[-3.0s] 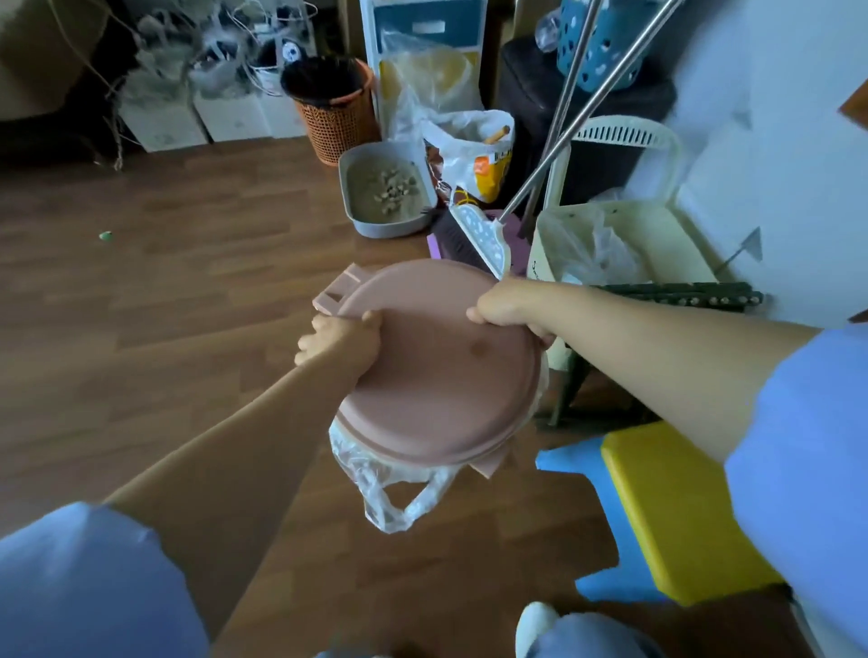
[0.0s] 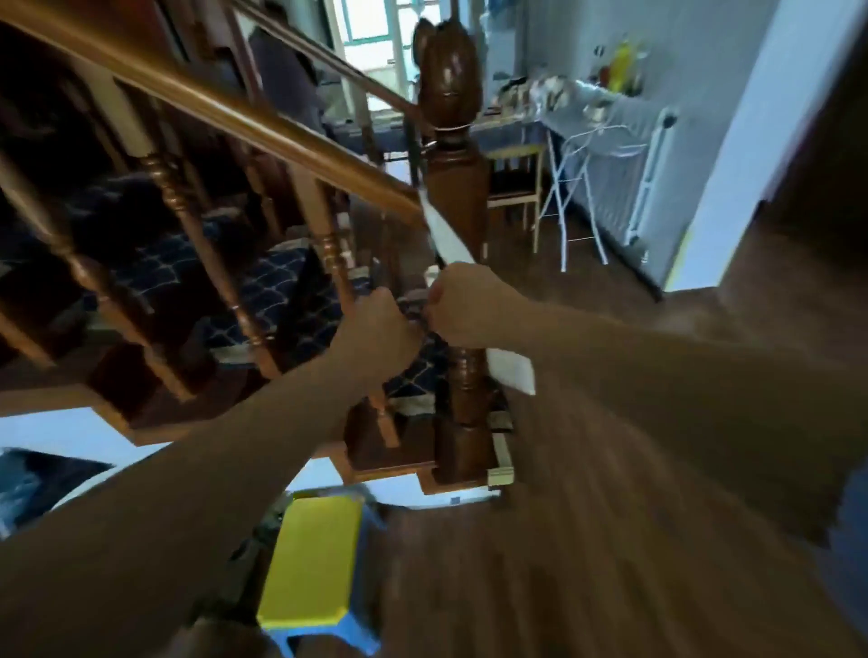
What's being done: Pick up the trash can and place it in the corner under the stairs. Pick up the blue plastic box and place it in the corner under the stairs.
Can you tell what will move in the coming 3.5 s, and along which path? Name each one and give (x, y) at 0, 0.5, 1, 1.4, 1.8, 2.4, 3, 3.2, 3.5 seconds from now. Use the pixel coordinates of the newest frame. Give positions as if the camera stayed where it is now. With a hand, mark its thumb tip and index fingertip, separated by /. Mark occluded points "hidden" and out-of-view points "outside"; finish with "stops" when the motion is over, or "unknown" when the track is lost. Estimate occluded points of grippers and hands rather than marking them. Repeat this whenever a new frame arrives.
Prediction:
left hand: (410, 319)/(406, 333) outside outside outside outside outside outside outside outside
right hand: (427, 307)/(426, 318) outside outside outside outside outside outside outside outside

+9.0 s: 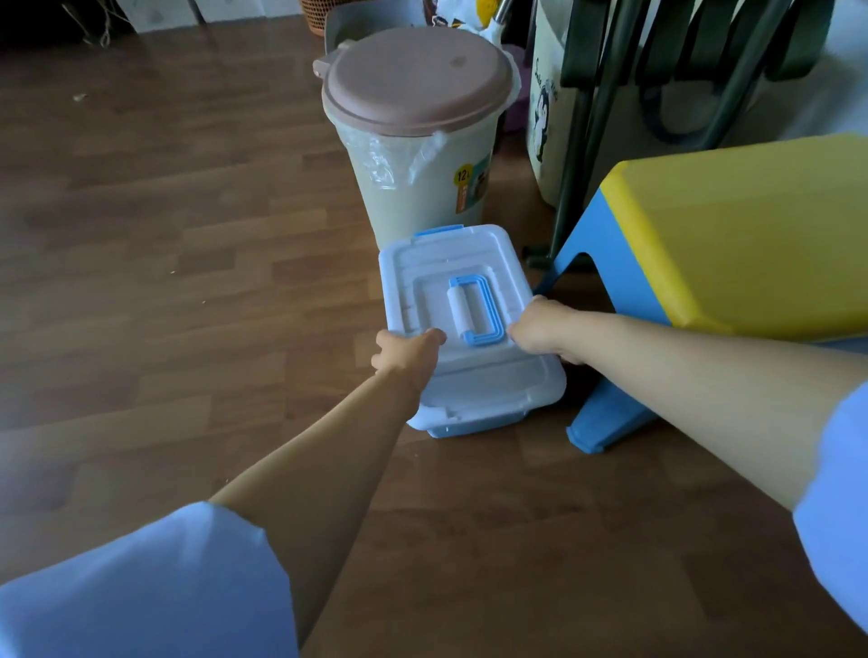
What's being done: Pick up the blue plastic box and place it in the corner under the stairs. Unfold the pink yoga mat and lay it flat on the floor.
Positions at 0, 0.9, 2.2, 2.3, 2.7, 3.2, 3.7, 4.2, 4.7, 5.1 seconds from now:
yellow and blue step stool: (732, 258) (777, 254) (816, 193) (816, 193) (816, 193) (816, 193) (816, 193) (816, 193) hidden hidden
left hand: (440, 332)/(402, 339) (614, 297)/(602, 248) (432, 203)/(424, 175) (420, 171)/(413, 143) outside unknown
right hand: (522, 330)/(527, 327) (646, 319)/(664, 224) (492, 197)/(518, 178) (484, 161)/(509, 140) outside unknown

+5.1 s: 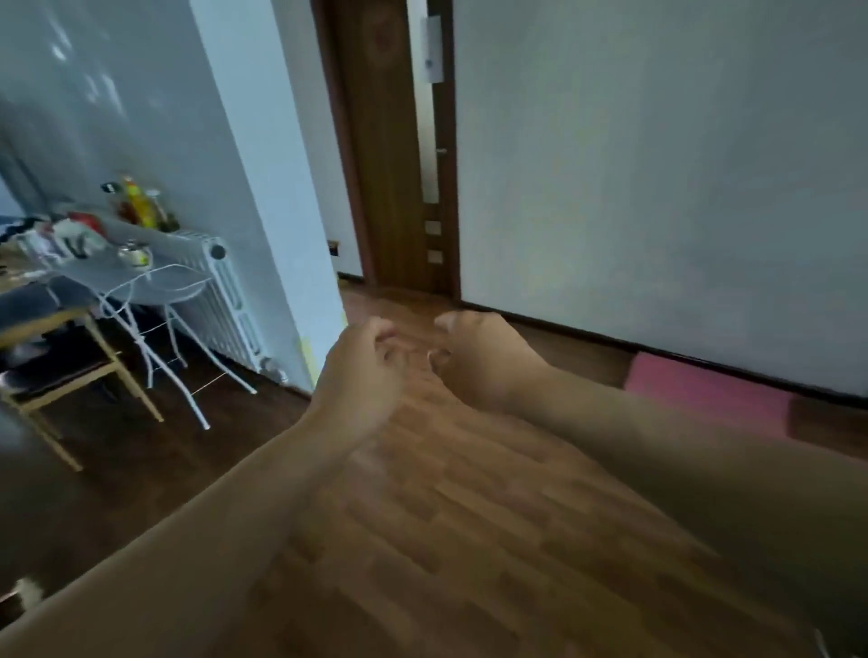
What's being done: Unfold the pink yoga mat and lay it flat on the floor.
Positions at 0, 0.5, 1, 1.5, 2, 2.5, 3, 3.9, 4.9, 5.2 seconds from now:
pink yoga mat: (708, 393) (708, 393) (708, 393) (708, 393) (708, 393) (708, 393) (708, 393) (708, 393) (676, 402) (627, 393)
left hand: (395, 337)/(394, 314) (503, 282)/(510, 269) (598, 261)/(606, 255) (677, 236)/(688, 232) (760, 247)/(777, 247) (755, 242)/(760, 243) (758, 246)/(760, 248) (670, 383)/(664, 380) (649, 413)/(648, 392) (617, 411)/(610, 393)
right hand: (430, 343)/(435, 324) (534, 299)/(545, 297) (629, 271)/(642, 268) (709, 241)/(724, 242) (787, 250)/(801, 257) (795, 251)/(800, 250) (786, 255)/(792, 252) (731, 397)/(742, 400) (722, 427)/(742, 427) (671, 415)/(685, 413)

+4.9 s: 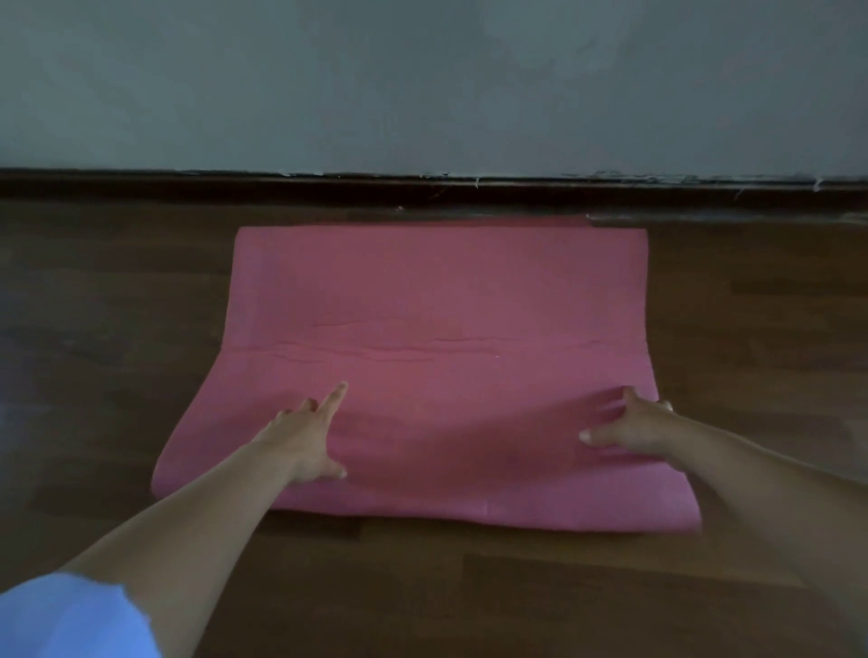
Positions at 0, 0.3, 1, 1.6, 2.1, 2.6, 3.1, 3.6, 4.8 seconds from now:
pink yoga mat: (437, 373) (270, 405) (96, 423) (96, 423) (196, 394) (138, 389) outside outside (70, 522)
left hand: (350, 473)/(345, 374) (234, 519)/(212, 433) (60, 454)/(24, 394) (56, 360)/(37, 348) (117, 355)/(78, 346) outside outside unknown
right hand: (578, 437)/(626, 390) (418, 463)/(468, 404) (148, 384)/(194, 342) (171, 318)/(207, 285) (268, 306)/(277, 263) (97, 356)/(74, 333) outside outside (231, 296)/(247, 264)

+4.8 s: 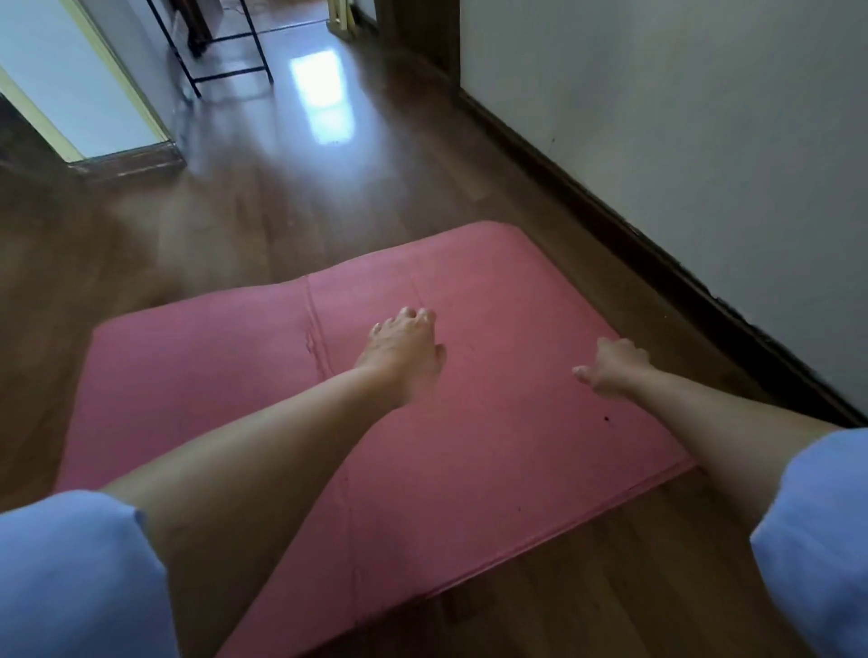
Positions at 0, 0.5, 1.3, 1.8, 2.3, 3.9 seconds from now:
pink yoga mat: (373, 421) (385, 418) (371, 412) (269, 459) (73, 495) outside
left hand: (441, 342)/(428, 321) (474, 348)/(458, 327) (416, 289)/(401, 269) (135, 303)/(129, 236) outside outside
right hand: (571, 364)/(605, 349) (598, 403)/(634, 383) (503, 331)/(483, 299) (70, 454)/(105, 427) outside outside

